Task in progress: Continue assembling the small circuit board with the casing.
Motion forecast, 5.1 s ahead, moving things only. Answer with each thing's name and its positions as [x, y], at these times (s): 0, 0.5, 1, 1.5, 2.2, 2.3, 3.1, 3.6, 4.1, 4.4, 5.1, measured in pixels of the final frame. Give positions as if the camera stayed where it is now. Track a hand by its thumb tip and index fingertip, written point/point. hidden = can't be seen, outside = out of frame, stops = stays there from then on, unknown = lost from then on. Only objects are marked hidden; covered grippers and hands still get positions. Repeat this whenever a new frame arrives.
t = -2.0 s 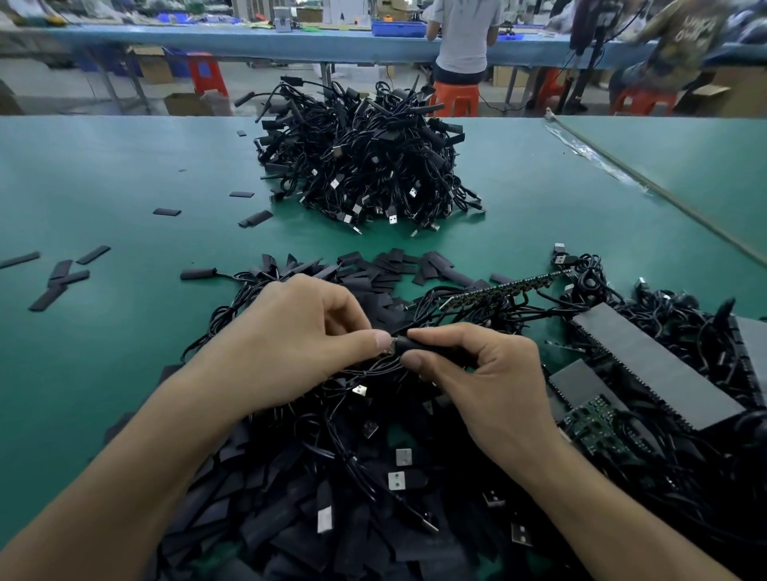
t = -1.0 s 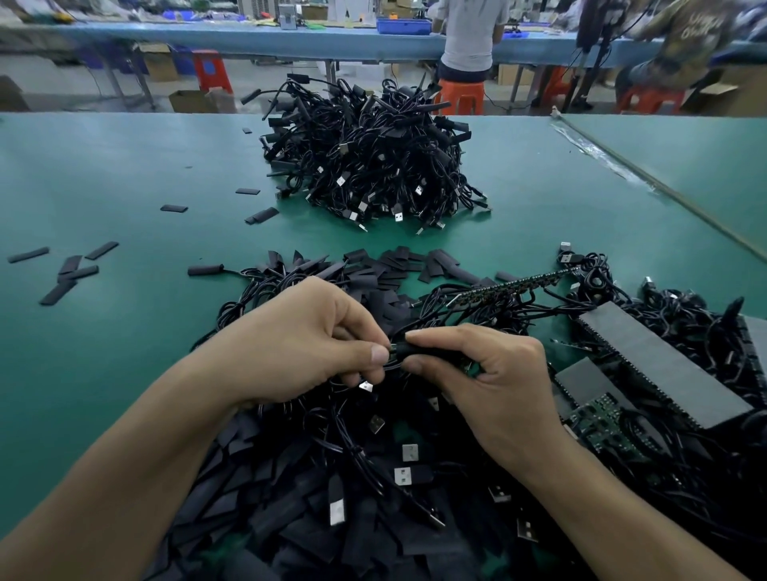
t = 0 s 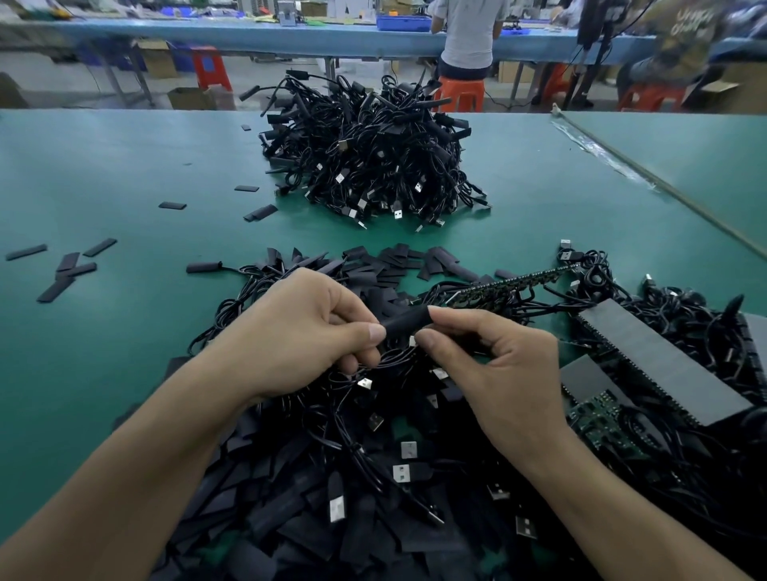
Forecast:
black sleeve casing: [406, 321] [425, 312] hidden hidden hidden hidden hidden hidden hidden hidden hidden
black USB cable with small circuit board: [386, 329] [392, 324] [309, 314] [328, 280] hidden hidden hidden hidden hidden hidden hidden
green circuit board strip with cables: [506, 285] [506, 285] [498, 291] [465, 301] [422, 337] [420, 339] [422, 357] [433, 345] [424, 354] [420, 358] [419, 365]
left hand: [380, 328]/[382, 344] [385, 338]/[356, 341] [338, 278]/[341, 318] [357, 287]/[333, 279] [407, 347]/[409, 330] [408, 346]/[408, 333] [410, 353]/[410, 351] [421, 362]/[410, 362] [419, 346]/[410, 351] [415, 339]/[405, 354] [414, 352]/[407, 349]
right hand: [417, 333]/[426, 304] [446, 311]/[448, 306] [479, 305]/[489, 260] [462, 306]/[465, 284] [428, 329]/[423, 322] [428, 333]/[422, 327] [423, 357]/[416, 348] [415, 351]/[413, 350] [405, 341]/[405, 343] [410, 337]/[415, 335] [410, 327]/[410, 343]

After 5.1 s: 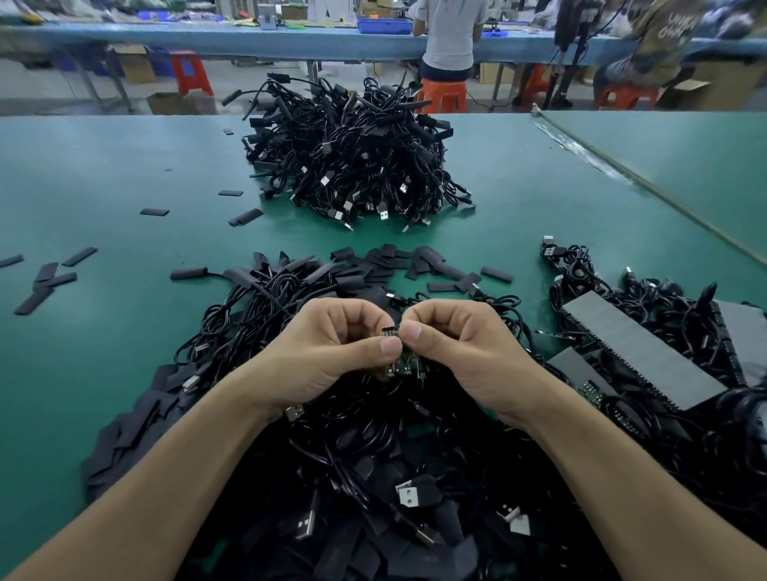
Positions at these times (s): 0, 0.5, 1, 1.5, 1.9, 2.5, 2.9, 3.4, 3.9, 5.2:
green circuit board strip with cables: [407, 362] [431, 315] [466, 304] [513, 301] stops
black USB cable with small circuit board: [388, 337] [366, 300] [357, 249] [331, 236] [382, 279] [395, 318] [396, 292] [390, 293] [399, 303] [388, 330]
black sleeve casing: hidden hidden hidden hidden hidden [499, 323] [467, 325] [429, 331] [426, 340] [429, 335]
left hand: [403, 350]/[395, 347] [375, 295]/[374, 302] [350, 254]/[371, 225] [318, 247]/[347, 209] [360, 279]/[379, 291] [377, 312]/[395, 324] [381, 298]/[406, 299] [397, 332]/[401, 316] [377, 299]/[400, 327] [373, 315]/[379, 345]
right hand: [397, 326]/[399, 341] [435, 291]/[436, 301] [402, 328]/[418, 348] [382, 426]/[367, 386] [403, 347]/[385, 333] [461, 297]/[456, 282] [426, 312]/[428, 297] [401, 340]/[410, 300] [397, 353]/[409, 315] [408, 343]/[413, 317]

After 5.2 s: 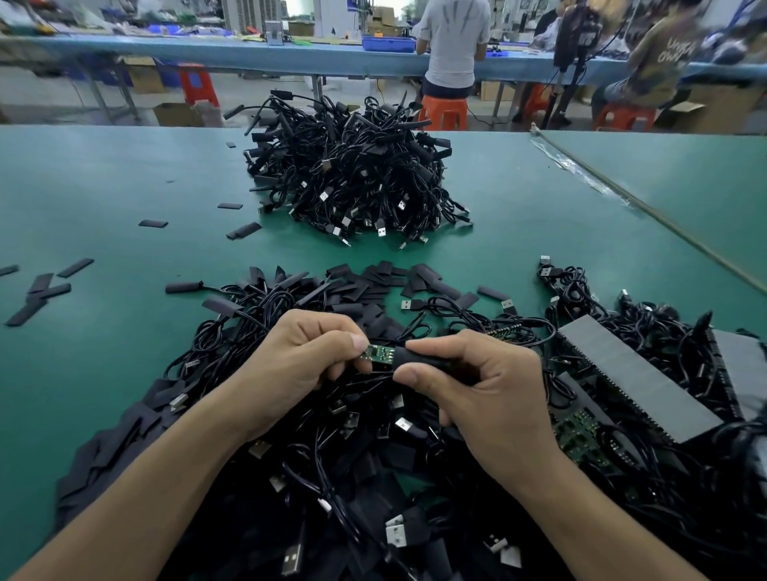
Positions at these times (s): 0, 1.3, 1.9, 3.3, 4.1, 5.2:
green circuit board strip with cables: [503, 333] [503, 333] [503, 333] [503, 333] hidden [413, 344]
black USB cable with small circuit board: [380, 355] [386, 365] [389, 359] [385, 356] [386, 338] [349, 290]
black sleeve casing: [422, 361] [420, 371] [424, 363] [414, 354] [411, 335] hidden
left hand: [366, 339]/[371, 370] [387, 353]/[386, 373] [385, 356]/[373, 362] [385, 362]/[376, 352] [385, 346]/[373, 330] [365, 333]/[365, 303]
right hand: [400, 369]/[406, 342] [391, 374]/[398, 344] [398, 366]/[403, 337] [397, 364]/[414, 319] [421, 337]/[437, 325] [427, 343]/[419, 322]

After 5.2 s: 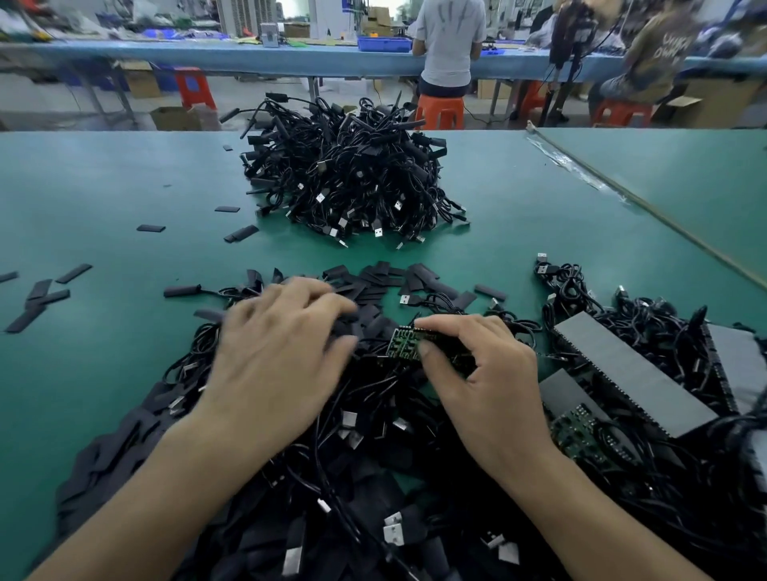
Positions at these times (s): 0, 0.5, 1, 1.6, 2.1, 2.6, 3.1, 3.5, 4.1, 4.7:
green circuit board strip with cables: [409, 344] [427, 347] [412, 362] [424, 343] [433, 328] stops
black USB cable with small circuit board: hidden hidden hidden [296, 253] [311, 269] [306, 270] [327, 262] [364, 313] [351, 286] [373, 312]
black USB cable with small circuit board: hidden hidden hidden [392, 301] [373, 339] [344, 395] stops
left hand: [361, 333]/[361, 303] [407, 360]/[393, 350] [399, 366]/[391, 368] [306, 259]/[307, 258] [323, 252]/[321, 257] [316, 249]/[320, 258] [327, 250]/[323, 238] [379, 310]/[367, 314] [347, 287]/[365, 292] [361, 311]/[372, 318]
right hand: [423, 343]/[415, 322] [403, 352]/[406, 345] [397, 358]/[396, 371] [456, 330]/[437, 320] [363, 439]/[367, 422] [357, 444]/[369, 411] [387, 395]/[358, 370] [368, 444]/[390, 396] [368, 437]/[363, 406] [407, 347]/[435, 340]

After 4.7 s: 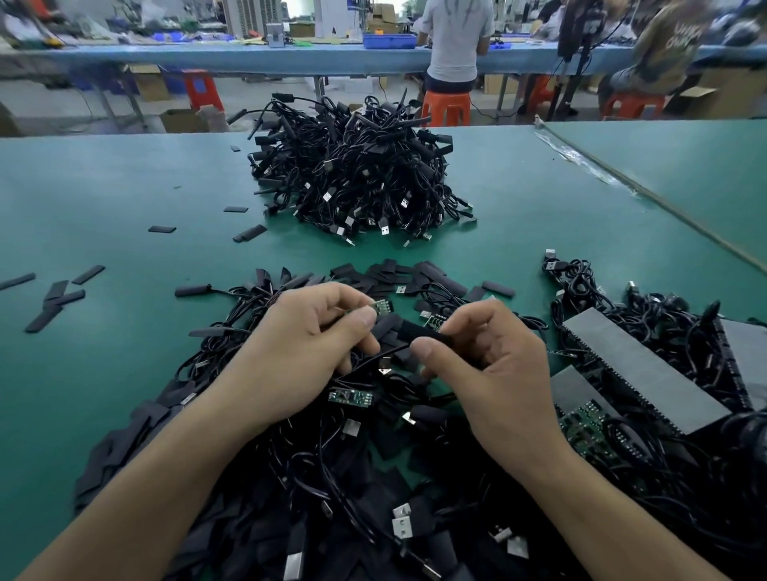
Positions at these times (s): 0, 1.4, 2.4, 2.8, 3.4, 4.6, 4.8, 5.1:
black USB cable with small circuit board: [380, 309] [384, 342] [378, 360] [377, 353] [385, 346] [385, 365] stops
black sleeve casing: [423, 335] [436, 350] [415, 368] [413, 361] [431, 355] [420, 371] stops
left hand: [368, 309]/[379, 315] [374, 325]/[402, 340] [378, 334]/[405, 333] [372, 322]/[401, 331] [386, 358]/[378, 338] [378, 375]/[380, 375] stops
right hand: [414, 344]/[442, 337] [407, 365]/[409, 338] [390, 387]/[392, 348] [391, 387]/[392, 348] [404, 369]/[406, 347] [391, 383]/[391, 349] [391, 380]/[393, 355] [389, 382]/[390, 344]

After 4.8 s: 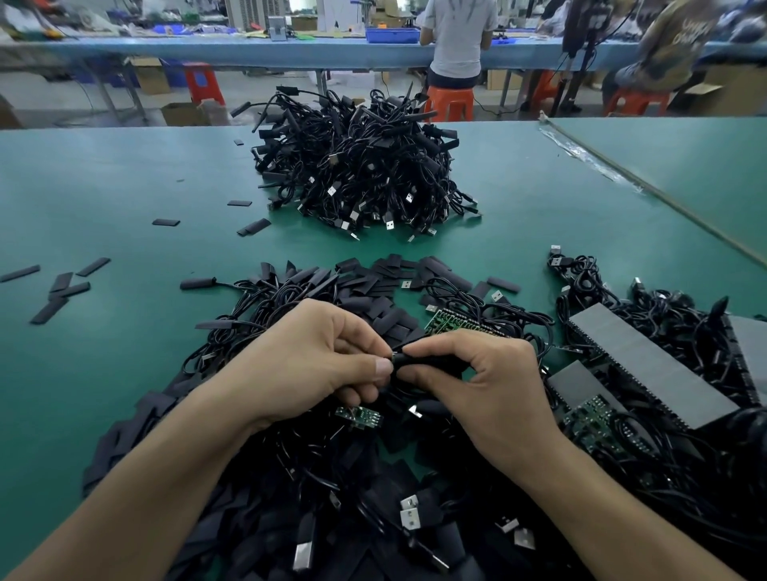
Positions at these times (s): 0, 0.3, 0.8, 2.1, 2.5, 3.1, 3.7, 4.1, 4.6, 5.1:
black USB cable with small circuit board: [394, 358] [392, 362] [386, 344] [317, 296] hidden hidden hidden hidden hidden hidden
black sleeve casing: [429, 364] [423, 365] [407, 332] hidden hidden hidden hidden hidden hidden hidden
black USB cable with small circuit board: [360, 417] [360, 417] [360, 417] [360, 417] [377, 369] [402, 302] [369, 288] [394, 304] [404, 320] [400, 315]
black sleeve casing: hidden hidden hidden hidden hidden hidden [419, 406] [431, 343] [423, 340] [428, 345]
left hand: [388, 369]/[388, 368] [387, 369]/[389, 370] [387, 355]/[381, 343] [327, 288]/[323, 281] [411, 343]/[396, 346] [378, 284]/[361, 327] [369, 300]/[365, 316] [380, 318]/[395, 330] [403, 331]/[399, 347] [389, 319]/[396, 341]
right hand: [398, 374]/[401, 348] [397, 375]/[398, 338] [412, 346]/[423, 313] [359, 428]/[386, 391] [392, 372]/[383, 366] [378, 423]/[392, 384] [392, 414]/[390, 398] [414, 347]/[411, 334] [415, 347]/[414, 331] [407, 359]/[416, 327]

